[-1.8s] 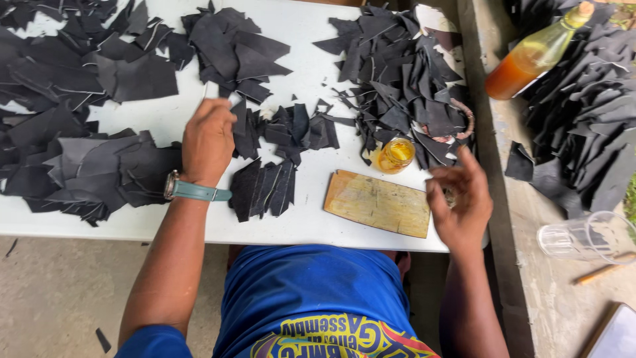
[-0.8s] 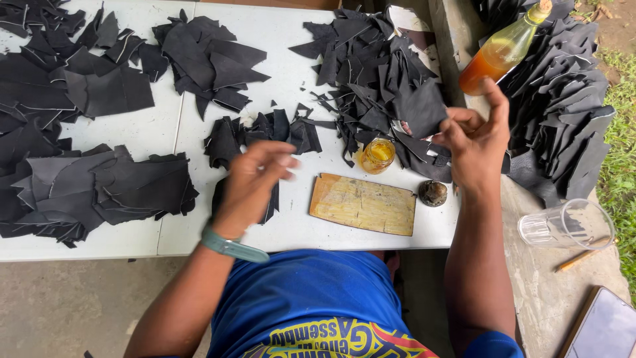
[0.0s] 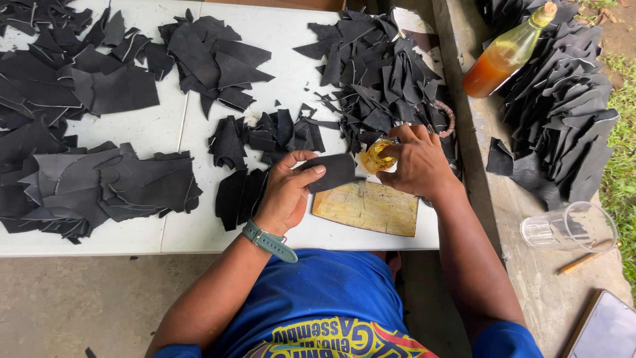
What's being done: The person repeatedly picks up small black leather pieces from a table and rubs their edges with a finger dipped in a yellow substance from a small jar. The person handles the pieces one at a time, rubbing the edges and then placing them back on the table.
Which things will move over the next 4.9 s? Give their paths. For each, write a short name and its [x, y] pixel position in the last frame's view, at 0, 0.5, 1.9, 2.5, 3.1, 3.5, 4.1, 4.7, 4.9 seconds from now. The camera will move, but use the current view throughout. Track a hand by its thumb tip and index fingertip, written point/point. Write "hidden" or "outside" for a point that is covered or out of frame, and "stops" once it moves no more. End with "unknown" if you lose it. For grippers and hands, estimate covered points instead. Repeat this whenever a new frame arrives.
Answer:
rectangular black leather piece: [330, 171] [334, 168] [337, 174] [345, 186] [345, 192] [339, 187] [337, 173] stops
left hand: [321, 171]/[316, 155] [321, 171]/[320, 159] [335, 184]/[317, 133] [341, 195]/[353, 161] [340, 203]/[353, 169] [336, 194]/[345, 162] [336, 190]/[342, 145] [337, 189]/[337, 138] [337, 191]/[338, 144]
right hand: [381, 178]/[385, 159] [401, 184]/[399, 163] [448, 197]/[441, 160] [392, 227]/[374, 183] [375, 202]/[376, 158] [365, 223]/[359, 182] [356, 230]/[353, 189] [357, 242]/[351, 209] [361, 238]/[360, 197]

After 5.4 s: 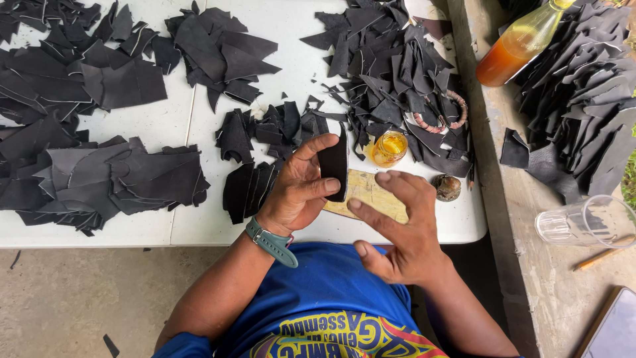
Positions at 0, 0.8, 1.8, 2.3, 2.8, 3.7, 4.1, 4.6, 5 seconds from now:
rectangular black leather piece: [334, 166] [336, 172] [343, 191] [205, 118] [208, 114] [228, 131] hidden hidden hidden
pointed black leather piece: hidden hidden hidden hidden hidden [421, 84] [380, 130] [349, 157] [340, 163]
left hand: [334, 185]/[337, 139] [308, 150]/[337, 147] [337, 177]/[348, 163] [212, 120]/[201, 116] [213, 120]/[205, 116] [223, 126]/[219, 114] [363, 146]/[350, 107] [340, 138]/[339, 128] [334, 162]/[339, 139]
right hand: [355, 243]/[353, 203] [425, 207]/[438, 161] [426, 202]/[434, 163] [416, 203]/[426, 165] [439, 177]/[463, 147] [448, 79]/[481, 40] [413, 135]/[438, 96] [394, 166]/[420, 124] [389, 171]/[391, 150]

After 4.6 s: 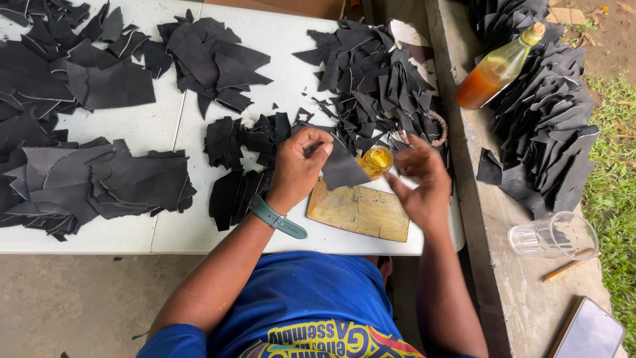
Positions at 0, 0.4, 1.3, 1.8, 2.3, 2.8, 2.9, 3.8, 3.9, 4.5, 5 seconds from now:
pointed black leather piece: [340, 165] [331, 171] [343, 199] [344, 201] [342, 201] [341, 200] [341, 202] [337, 194] [336, 191] [332, 180] [333, 176]
left hand: [332, 146]/[332, 137] [326, 170]/[331, 147] [340, 194]/[351, 161] [341, 195]/[353, 164] [339, 194]/[352, 161] [338, 192]/[349, 158] [339, 193]/[350, 159] [334, 186]/[340, 153] [332, 184]/[337, 151] [332, 177]/[330, 153] [337, 188]/[334, 152]
right hand: [383, 176]/[409, 137] [376, 180]/[379, 160] [392, 231]/[378, 173] [387, 214]/[370, 173] [389, 213]/[372, 183] [379, 223]/[369, 193] [375, 213]/[366, 177] [384, 237]/[361, 181] [382, 238]/[356, 193] [363, 246]/[353, 197] [414, 223]/[354, 181]

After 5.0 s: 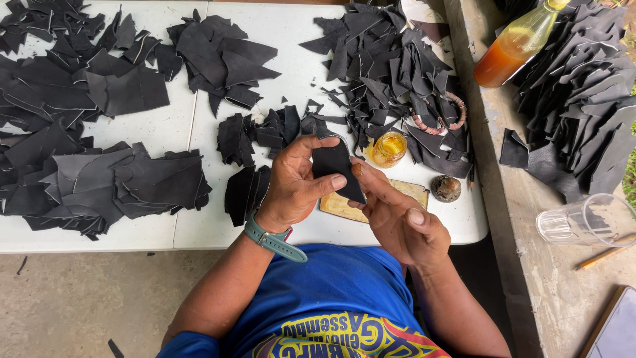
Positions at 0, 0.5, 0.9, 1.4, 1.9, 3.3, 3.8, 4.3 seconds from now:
pointed black leather piece: [335, 168] [332, 163] [328, 157] [343, 181] [337, 185] [335, 178] [333, 174] [330, 174]
left hand: [340, 180]/[336, 143] [337, 176]/[332, 134] [334, 170]/[325, 129] [348, 185]/[352, 150] [335, 182]/[344, 150] [334, 174]/[336, 136] [337, 176]/[343, 148] [331, 172]/[330, 135]
right hand: [417, 213]/[357, 173] [408, 222]/[357, 175] [366, 235]/[361, 180] [386, 223]/[414, 168] [403, 207]/[411, 147] [385, 239]/[357, 215] [372, 221]/[353, 189] [357, 250]/[347, 207]

